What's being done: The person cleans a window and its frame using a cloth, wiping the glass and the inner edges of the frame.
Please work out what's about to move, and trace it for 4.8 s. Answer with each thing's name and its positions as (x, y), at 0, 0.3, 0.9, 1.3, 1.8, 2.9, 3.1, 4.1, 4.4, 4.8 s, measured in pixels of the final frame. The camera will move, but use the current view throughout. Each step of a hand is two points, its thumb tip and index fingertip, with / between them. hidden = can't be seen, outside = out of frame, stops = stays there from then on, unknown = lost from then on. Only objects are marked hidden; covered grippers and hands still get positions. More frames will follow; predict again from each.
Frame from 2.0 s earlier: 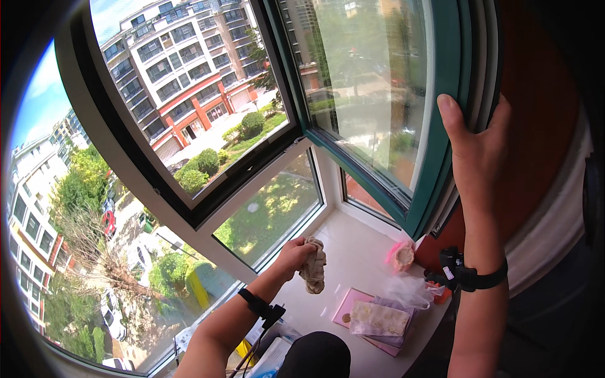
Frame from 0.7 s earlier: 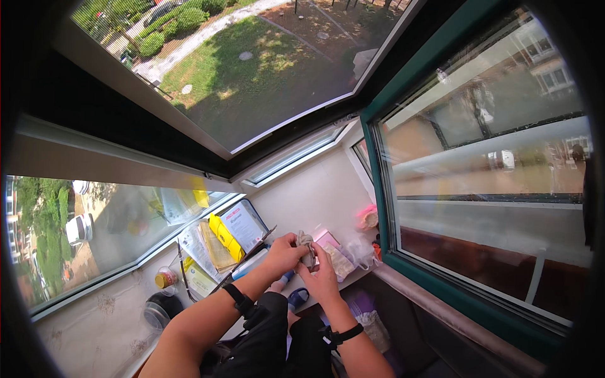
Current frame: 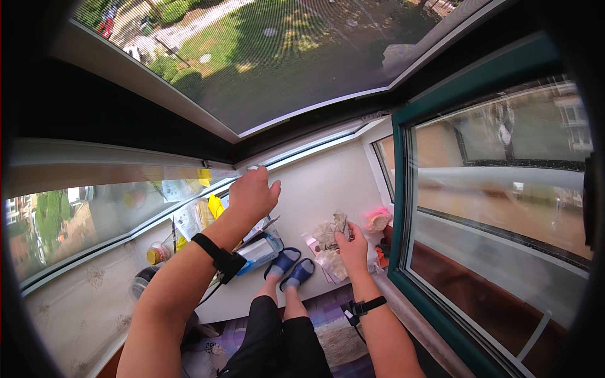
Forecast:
crumpled grey-beige cloth: (331, 232) (336, 215) (370, 110) (375, 99) (376, 98) (377, 97) (377, 96) (245, 144) (251, 140) (270, 147)
left hand: (277, 185)/(262, 182) (211, 198)/(186, 199) (202, 163)/(188, 161) (200, 169)/(189, 166) (196, 173)/(189, 170) (201, 172)/(196, 172) (200, 175)/(195, 174) (204, 168)/(196, 165) (207, 164)/(197, 162) (218, 172)/(202, 179)
right hand: (337, 234)/(343, 226) (344, 217)/(352, 207) (374, 125)/(376, 109) (383, 101)/(383, 95) (380, 99)/(387, 96) (378, 98)/(384, 90) (379, 97)/(383, 91) (247, 151)/(244, 141) (248, 148)/(246, 138) (273, 153)/(271, 142)

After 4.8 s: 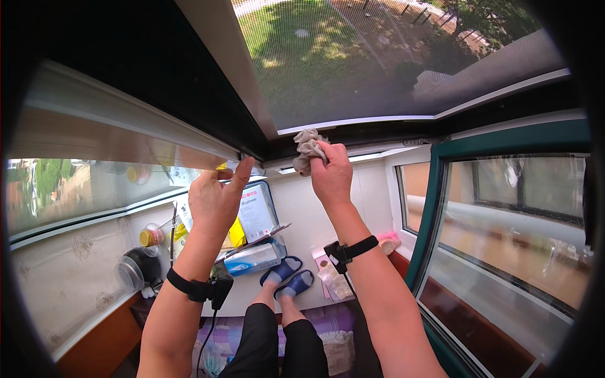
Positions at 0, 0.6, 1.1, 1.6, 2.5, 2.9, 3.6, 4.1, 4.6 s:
crumpled grey-beige cloth: (309, 151) (278, 163) (305, 155) (401, 143) (431, 112) (435, 113) (433, 123) (435, 111) (432, 114)
left hand: (250, 167)/(228, 169) (263, 167)/(244, 167) (252, 155)/(239, 158) (258, 157)/(246, 155) (255, 157)/(244, 156) (254, 154)/(244, 156) stops
right hand: (311, 159)/(310, 146) (278, 179)/(277, 168) (307, 168)/(308, 157) (404, 146)/(408, 138) (442, 116)/(444, 111) (435, 119)/(443, 113) (435, 126)/(438, 122) (443, 113)/(444, 107) (436, 128)/(437, 120)

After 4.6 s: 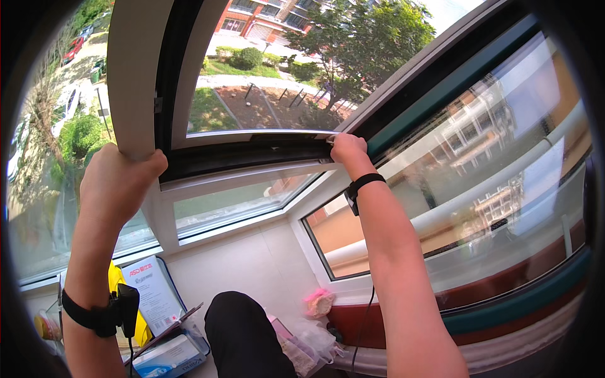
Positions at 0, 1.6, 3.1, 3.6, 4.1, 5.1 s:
crumpled grey-beige cloth: (333, 141) (309, 153) (270, 150) (190, 158) (176, 164) (170, 170)
left hand: (152, 155)/(136, 169) (153, 156)/(139, 182) (154, 150)/(139, 174) stops
right hand: (340, 151)/(338, 147) (310, 158)/(311, 156) (277, 158)/(286, 142) (204, 161)/(203, 154) (182, 168)/(183, 162) (172, 173)/(172, 172)

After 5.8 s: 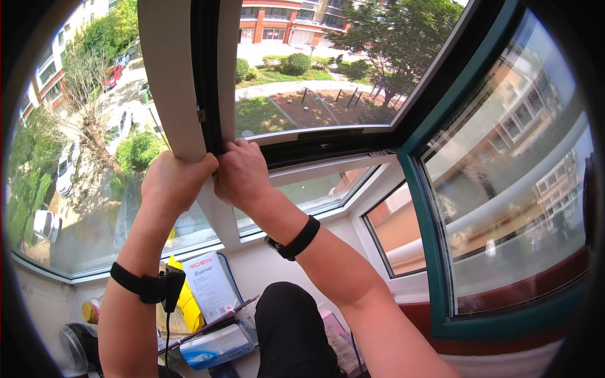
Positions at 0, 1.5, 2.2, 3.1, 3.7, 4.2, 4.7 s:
crumpled grey-beige cloth: (217, 173) (371, 142) (388, 139) (224, 182) (306, 150) (221, 189) (253, 175)
right hand: (225, 170)/(227, 170) (380, 144)/(379, 142) (391, 140)/(393, 140) (232, 168)/(232, 169) (314, 156)/(311, 153) (227, 193)/(223, 189) (258, 188)/(255, 184)

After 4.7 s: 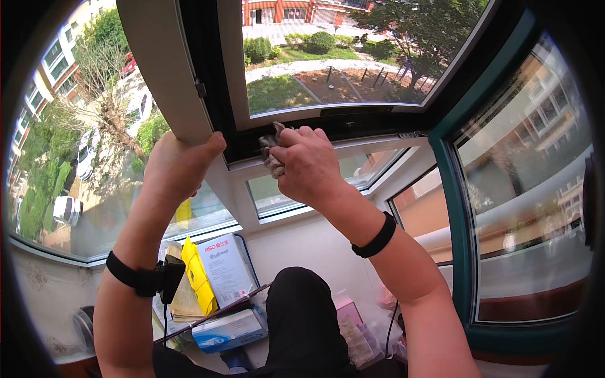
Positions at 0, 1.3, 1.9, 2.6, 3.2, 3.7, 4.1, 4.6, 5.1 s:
crumpled grey-beige cloth: (273, 152) (360, 135) (398, 131) (407, 120) (405, 126) (389, 126) (404, 118) (401, 123) (401, 124)
right hand: (278, 166)/(275, 162) (347, 141)/(349, 149) (389, 133)/(389, 137) (410, 126)/(410, 124) (399, 134)/(399, 130) (386, 130)/(386, 131) (409, 116)/(411, 119) (401, 125)/(400, 126) (405, 125)/(405, 125)

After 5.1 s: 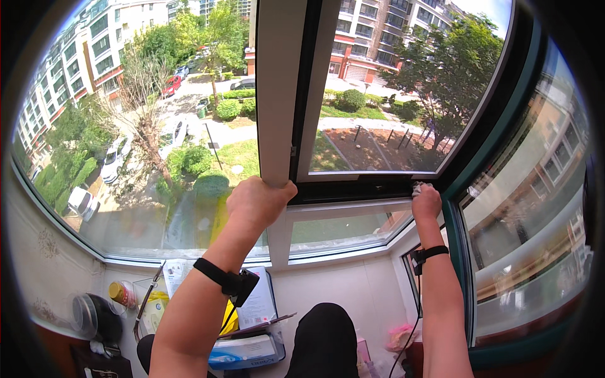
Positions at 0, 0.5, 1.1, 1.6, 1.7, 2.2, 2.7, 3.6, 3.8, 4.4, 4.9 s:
crumpled grey-beige cloth: (418, 189) (412, 190) (360, 198) (330, 199) (331, 201) (301, 206) (402, 200) (401, 200) (418, 186) (425, 188) (428, 187)
left hand: (292, 186)/(272, 198) (295, 195)/(279, 212) (295, 229)/(280, 236) (302, 178)/(304, 175) (309, 173)/(308, 172) (308, 162)/(312, 161) (308, 161)/(308, 162) stops
right hand: (421, 190)/(421, 190) (410, 190)/(412, 192) (358, 197)/(362, 200) (331, 203)/(335, 203) (334, 206)/(339, 205) (313, 211)/(314, 209) (409, 196)/(410, 196) (413, 198)/(412, 196) (431, 182)/(429, 182) (433, 185)/(433, 183) (438, 190)/(440, 186)

